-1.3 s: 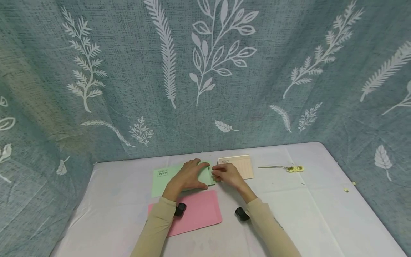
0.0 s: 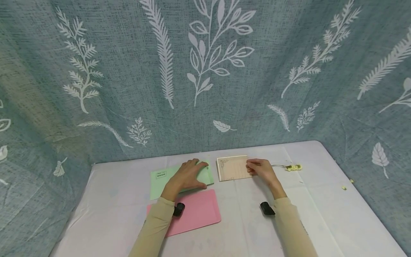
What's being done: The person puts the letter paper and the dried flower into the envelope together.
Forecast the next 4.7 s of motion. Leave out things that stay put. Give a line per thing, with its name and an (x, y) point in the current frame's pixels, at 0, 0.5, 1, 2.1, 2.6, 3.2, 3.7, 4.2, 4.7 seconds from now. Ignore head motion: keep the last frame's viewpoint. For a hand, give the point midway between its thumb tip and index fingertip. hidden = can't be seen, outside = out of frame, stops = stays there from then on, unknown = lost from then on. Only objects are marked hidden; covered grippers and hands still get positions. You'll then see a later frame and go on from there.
beige letter paper: (234, 168) (234, 168) (235, 167) (235, 166) (230, 166) (227, 169) (224, 170) (224, 170) (221, 171)
right hand: (238, 161) (240, 165) (241, 165) (241, 163) (236, 163) (233, 166) (230, 166) stops

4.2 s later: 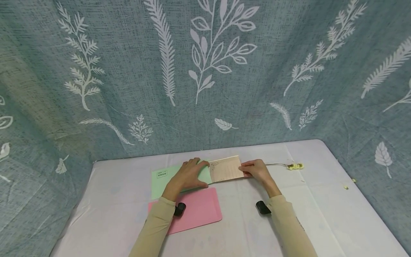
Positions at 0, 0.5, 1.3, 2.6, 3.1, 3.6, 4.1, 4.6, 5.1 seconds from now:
beige letter paper: (225, 168) (222, 169) (218, 170) (215, 171) stops
right hand: (231, 165) (228, 165) (224, 166) (218, 167) (215, 168) (214, 169) (211, 169) stops

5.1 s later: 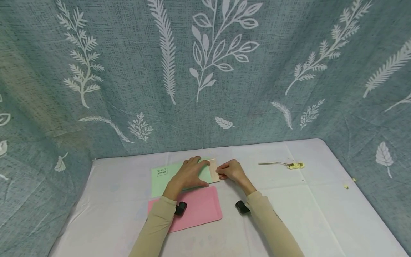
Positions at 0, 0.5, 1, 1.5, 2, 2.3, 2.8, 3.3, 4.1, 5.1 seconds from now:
right hand: (209, 169) (206, 169) (205, 170) (203, 170) (202, 170) (202, 170) (208, 169) (218, 165) (246, 156) (280, 158)

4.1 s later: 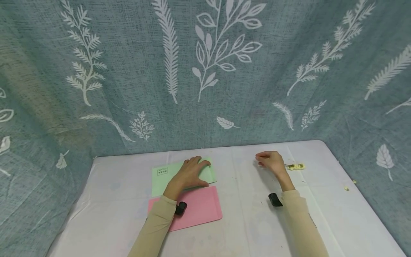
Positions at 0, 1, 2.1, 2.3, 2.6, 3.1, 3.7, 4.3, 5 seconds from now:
yellow dried flower: (287, 166) (287, 166) (286, 163) (285, 163) (283, 163) (274, 162) (262, 163) (248, 164) (236, 165)
right hand: (247, 156) (280, 158) (289, 165) (288, 166) (286, 168) (278, 165) (265, 162) (252, 161) (240, 161)

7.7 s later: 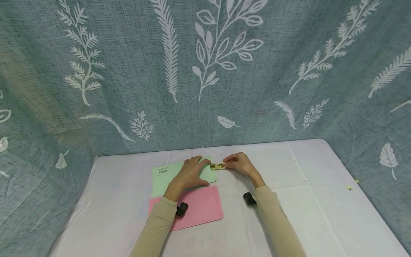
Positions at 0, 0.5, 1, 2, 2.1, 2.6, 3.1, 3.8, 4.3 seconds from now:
right hand: (215, 162) (214, 161) (209, 161) (203, 162) stops

